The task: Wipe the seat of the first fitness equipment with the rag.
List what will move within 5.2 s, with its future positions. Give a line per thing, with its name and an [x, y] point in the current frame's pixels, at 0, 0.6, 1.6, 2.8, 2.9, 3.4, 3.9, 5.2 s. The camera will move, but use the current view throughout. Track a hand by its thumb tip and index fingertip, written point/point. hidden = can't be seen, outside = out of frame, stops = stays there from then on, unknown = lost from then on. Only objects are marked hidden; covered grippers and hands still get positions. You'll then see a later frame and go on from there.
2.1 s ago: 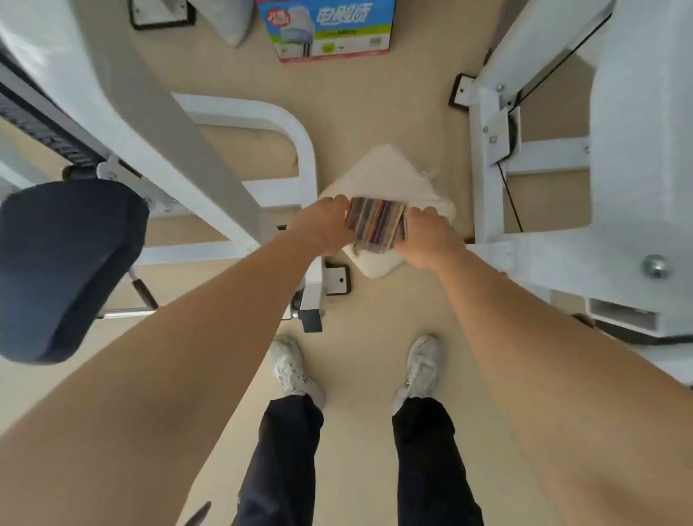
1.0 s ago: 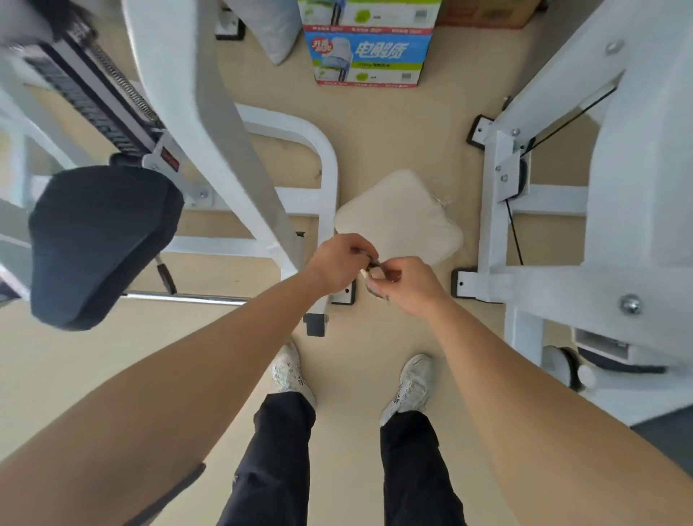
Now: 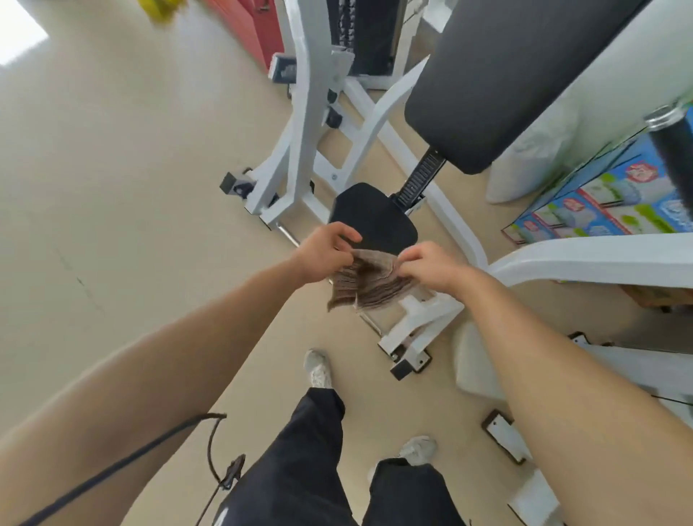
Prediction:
striped multicolored rag: [370, 280] [360, 255] [369, 218] [356, 226] [348, 235] [381, 213] [393, 229] [347, 208]
left hand: [351, 256]/[357, 244] [353, 224]/[343, 232] [355, 213]/[354, 212] [343, 234]/[349, 218] [333, 243]/[339, 226] [376, 210]/[382, 198] [383, 236]/[394, 225] [330, 194]/[334, 195]
right hand: [400, 273]/[395, 278] [370, 242]/[375, 244] [371, 232]/[381, 228] [345, 239]/[359, 231] [335, 248]/[349, 239] [377, 216]/[389, 208] [385, 241]/[402, 240] [346, 210]/[347, 198]

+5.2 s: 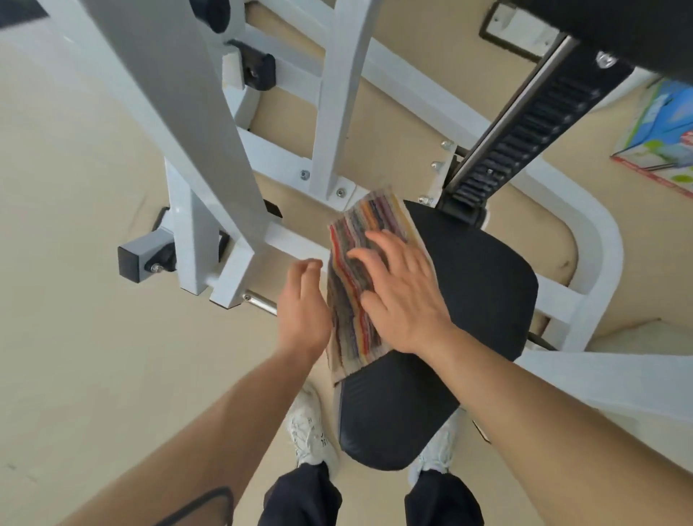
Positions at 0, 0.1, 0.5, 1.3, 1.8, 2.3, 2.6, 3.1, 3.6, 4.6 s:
striped multicolored rag: [366, 282] [367, 264] [380, 249] [422, 257] [368, 260] [367, 270] [368, 261] [365, 272] [362, 279] [375, 396]
left hand: [316, 267]/[324, 257] [342, 241]/[346, 229] [385, 189]/[386, 206] [436, 215]/[432, 206] [337, 259]/[346, 239] [354, 225]/[367, 216] [344, 214]/[346, 192] [350, 251]/[349, 218] [339, 273]/[339, 244] [348, 424]/[339, 374]
right hand: [367, 291]/[355, 253] [365, 263]/[361, 225] [392, 209]/[399, 196] [439, 231]/[447, 214] [349, 261]/[370, 222] [364, 243]/[379, 202] [364, 243]/[384, 205] [365, 257]/[375, 218] [355, 285]/[367, 244] [364, 441]/[379, 398]

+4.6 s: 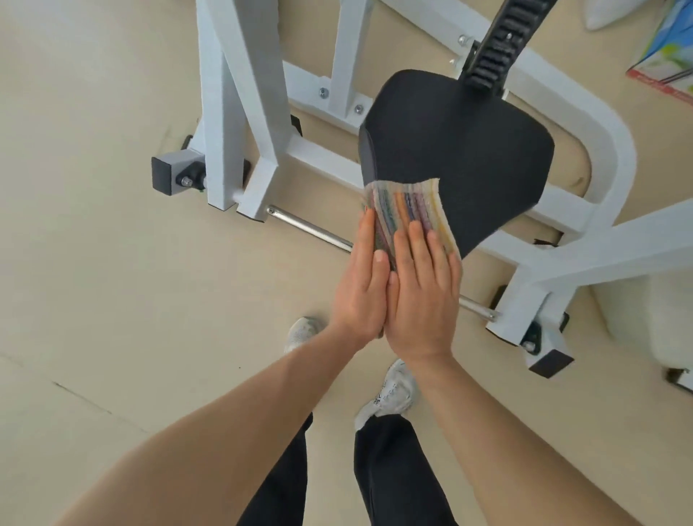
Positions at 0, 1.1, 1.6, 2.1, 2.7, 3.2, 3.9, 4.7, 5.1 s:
striped multicolored rag: [403, 226] [425, 239] [455, 210] [431, 233] [487, 169] [494, 161] [503, 160] [453, 215] [430, 257]
left hand: [379, 248]/[369, 213] [407, 269]/[420, 230] [499, 207]/[523, 175] [458, 246]/[482, 211] [544, 151]/[558, 129] [550, 146]/[552, 125] [554, 119]/[532, 125] [483, 223]/[505, 197] [426, 227]/[439, 200]
right hand: [393, 265]/[405, 231] [422, 263]/[452, 242] [520, 204]/[534, 201] [468, 248]/[474, 234] [560, 147]/[526, 156] [548, 160]/[547, 142] [559, 129]/[527, 140] [479, 227]/[506, 217] [428, 289]/[429, 275]

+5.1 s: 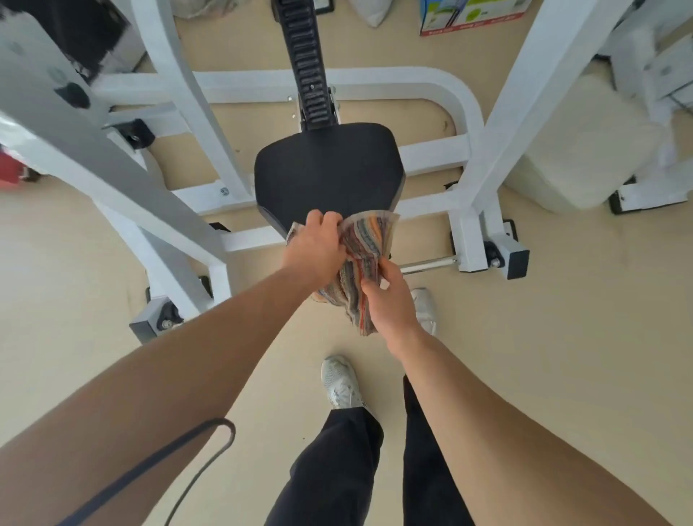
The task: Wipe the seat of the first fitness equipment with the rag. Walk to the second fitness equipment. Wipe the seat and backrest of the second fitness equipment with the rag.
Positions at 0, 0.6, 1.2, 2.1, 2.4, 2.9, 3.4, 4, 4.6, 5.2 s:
striped multicolored rag: [355, 260] [555, 397] hidden hidden hidden hidden hidden hidden hidden outside
left hand: [340, 243]/[337, 220] [537, 401]/[550, 419] unknown
right hand: [367, 282]/[362, 273] [557, 421]/[542, 315] unknown

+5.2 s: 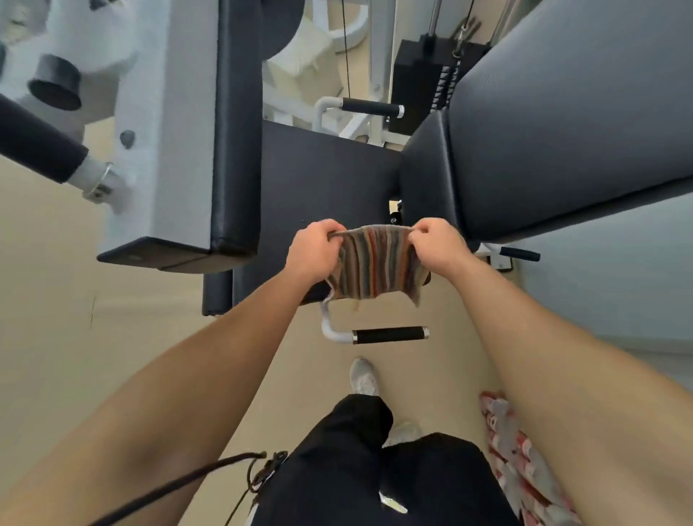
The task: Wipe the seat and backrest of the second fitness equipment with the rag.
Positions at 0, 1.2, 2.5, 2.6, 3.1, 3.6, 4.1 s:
striped multicolored rag: [375, 261] [339, 180] [287, 192] [283, 167] [286, 237] [295, 210] [378, 253]
left hand: [337, 233]/[347, 234] [338, 176]/[330, 155] [280, 190]/[265, 168] [275, 163]/[261, 142] [279, 246]/[262, 226] [291, 211]/[274, 189] [380, 268]/[376, 245]
right hand: [415, 233]/[407, 242] [347, 181]/[355, 160] [294, 193]/[293, 169] [288, 166]/[288, 143] [289, 240]/[285, 215] [302, 214]/[304, 190] [386, 269]/[399, 249]

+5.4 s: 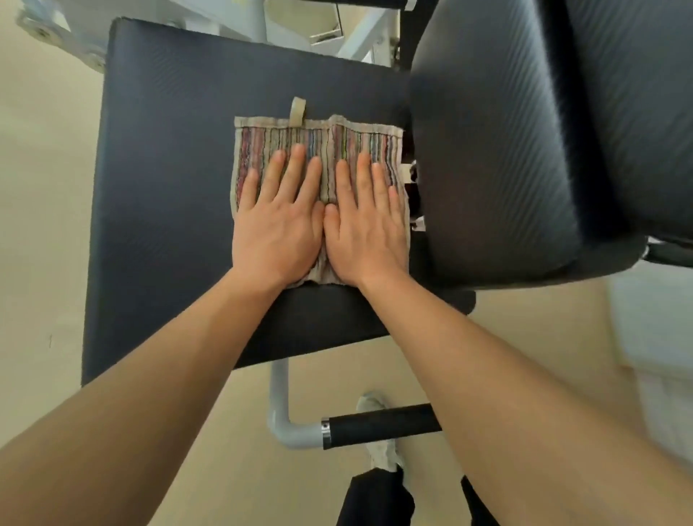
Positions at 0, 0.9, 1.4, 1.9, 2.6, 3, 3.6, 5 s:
striped multicolored rag: [322, 197] [404, 281] [418, 281] [430, 287] [425, 281] [427, 292] [350, 299] [351, 275]
left hand: [320, 200]/[309, 159] [401, 335]/[408, 284] [423, 302]/[427, 257] [423, 280]/[416, 232] [420, 262]/[416, 224] [429, 286]/[431, 237] [318, 327]/[330, 272] [327, 340]/[303, 282]
right hand: [332, 203]/[348, 161] [424, 307]/[469, 279] [467, 288]/[462, 272] [480, 252]/[458, 253] [476, 269]/[448, 270] [476, 281]/[452, 271] [372, 318]/[387, 315] [334, 346]/[326, 278]

